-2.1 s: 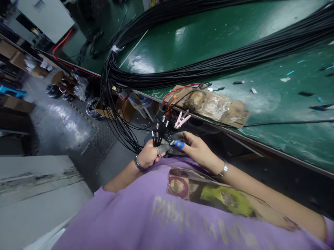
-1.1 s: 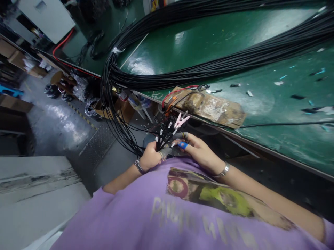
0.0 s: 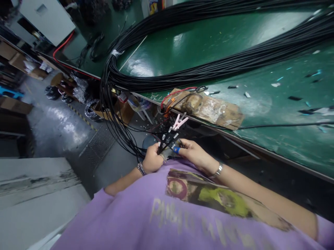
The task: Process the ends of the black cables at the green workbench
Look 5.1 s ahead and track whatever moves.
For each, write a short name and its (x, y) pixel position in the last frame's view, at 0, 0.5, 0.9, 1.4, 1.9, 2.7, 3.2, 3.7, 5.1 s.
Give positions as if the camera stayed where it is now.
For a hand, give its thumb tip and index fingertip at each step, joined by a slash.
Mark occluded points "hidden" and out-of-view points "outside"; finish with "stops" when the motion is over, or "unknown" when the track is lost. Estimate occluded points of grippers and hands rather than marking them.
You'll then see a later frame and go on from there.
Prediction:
bunch of black cable ends: (165, 142) (157, 138) (161, 140) (162, 141) (170, 143) (172, 144) (166, 141) (148, 137) (153, 138)
left hand: (176, 151)/(166, 153) (171, 144)/(164, 153) (175, 148)/(165, 155) (177, 151)/(172, 158) (175, 150)/(168, 154) (173, 151)/(171, 154) (177, 147)/(169, 149) (158, 141)/(154, 146) (163, 146)/(161, 148)
right hand: (171, 148)/(176, 149) (173, 144)/(173, 141) (176, 134)/(181, 143) (171, 148)/(176, 149) (178, 148)/(183, 150) (178, 147)/(185, 150) (179, 159)/(183, 160) (166, 146)/(168, 145) (168, 144)/(171, 147)

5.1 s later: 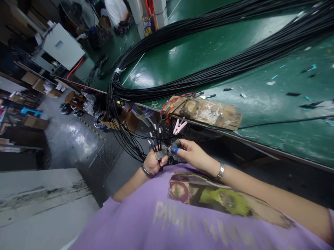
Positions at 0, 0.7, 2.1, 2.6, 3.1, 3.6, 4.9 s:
bunch of black cable ends: (157, 144) (162, 146) (159, 142) (169, 148) (172, 152) (167, 144) (169, 153)
left hand: (167, 151)/(166, 153) (169, 155)/(169, 161) (167, 148)/(165, 151) (174, 154)/(168, 159) (172, 160)/(169, 162) (173, 152)/(169, 155) (180, 168)/(172, 166)
right hand: (172, 149)/(175, 151) (174, 151)/(176, 152) (171, 146)/(174, 142) (182, 150)/(183, 147) (187, 154)/(182, 160) (181, 148)/(180, 149) (172, 155)/(176, 153)

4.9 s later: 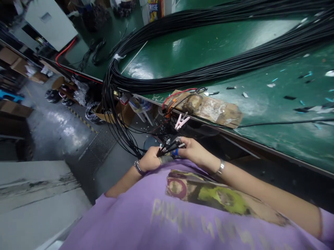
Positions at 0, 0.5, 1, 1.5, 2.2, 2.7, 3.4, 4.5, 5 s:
bunch of black cable ends: (166, 148) (160, 140) (162, 143) (165, 146) (163, 143) (157, 139) (160, 122) (162, 134) (158, 136)
left hand: (178, 162)/(169, 160) (169, 153)/(161, 155) (170, 157)/(163, 159) (176, 163)/(165, 161) (174, 161)/(163, 159) (170, 150)/(163, 151) (174, 132)/(170, 135) (175, 149)/(166, 149) (172, 151)/(164, 149)
right hand: (170, 150)/(173, 148) (172, 156)/(166, 147) (173, 158)/(175, 158) (173, 145)/(180, 148) (175, 140)/(182, 147) (181, 126)/(184, 139) (181, 116)/(178, 125) (176, 145)/(181, 149) (181, 128)/(184, 137)

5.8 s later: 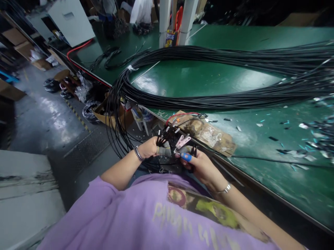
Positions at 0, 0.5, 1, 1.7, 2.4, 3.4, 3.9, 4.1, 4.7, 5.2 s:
bunch of black cable ends: (162, 140) (163, 145) (158, 137) (168, 133) (163, 146) (159, 151) (161, 154) (162, 156) (162, 156) (158, 151)
left hand: (174, 156)/(167, 153) (175, 166)/(167, 159) (170, 153)/(162, 152) (175, 148)/(169, 147) (174, 161)/(165, 160) (172, 156)/(165, 165) (173, 161)/(166, 163) (169, 161)/(164, 164) (174, 164)/(164, 166) (169, 162)/(161, 163)
right hand: (180, 154)/(181, 155) (178, 158)/(181, 157) (180, 165)/(180, 168) (185, 136)/(182, 145) (190, 147)/(179, 158) (181, 161)/(174, 157) (174, 164)/(166, 165) (173, 164)/(166, 167) (172, 165)/(167, 168) (171, 166)/(166, 168)

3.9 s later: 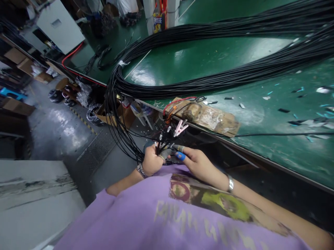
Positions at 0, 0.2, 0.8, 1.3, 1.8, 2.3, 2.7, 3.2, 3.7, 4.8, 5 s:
left hand: (174, 150)/(168, 154) (171, 151)/(167, 155) (175, 153)/(166, 157) (169, 152)/(163, 154) (172, 154)/(166, 156) (174, 160)/(166, 165) (179, 159)/(165, 163) (176, 155)/(165, 163) (175, 157)/(165, 164) (176, 160)/(168, 164) (176, 158)/(169, 163)
right hand: (174, 153)/(167, 155) (173, 153)/(168, 157) (173, 154)/(170, 158) (172, 156)/(168, 158) (174, 151)/(172, 152) (171, 152)/(177, 156) (180, 157)/(183, 159) (173, 154)/(176, 158) (172, 151)/(176, 155) stops

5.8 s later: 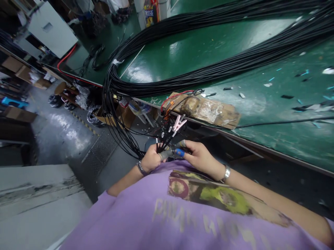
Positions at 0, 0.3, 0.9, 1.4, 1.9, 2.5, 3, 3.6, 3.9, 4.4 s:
left hand: (177, 152)/(166, 158) (180, 157)/(168, 161) (174, 149)/(167, 157) (174, 149)/(168, 155) (177, 150)/(168, 151) (177, 150)/(166, 150) (176, 149)/(166, 149) (175, 150)/(166, 151) (173, 149)/(165, 147) (173, 154)/(166, 155)
right hand: (175, 150)/(178, 153) (173, 146)/(178, 150) (175, 141)/(177, 145) (172, 146)/(175, 149) (173, 146)/(177, 148) (174, 144)/(176, 145) (177, 153)/(179, 153) (169, 146)/(177, 148) (168, 150)/(175, 149) (168, 149)/(174, 151)

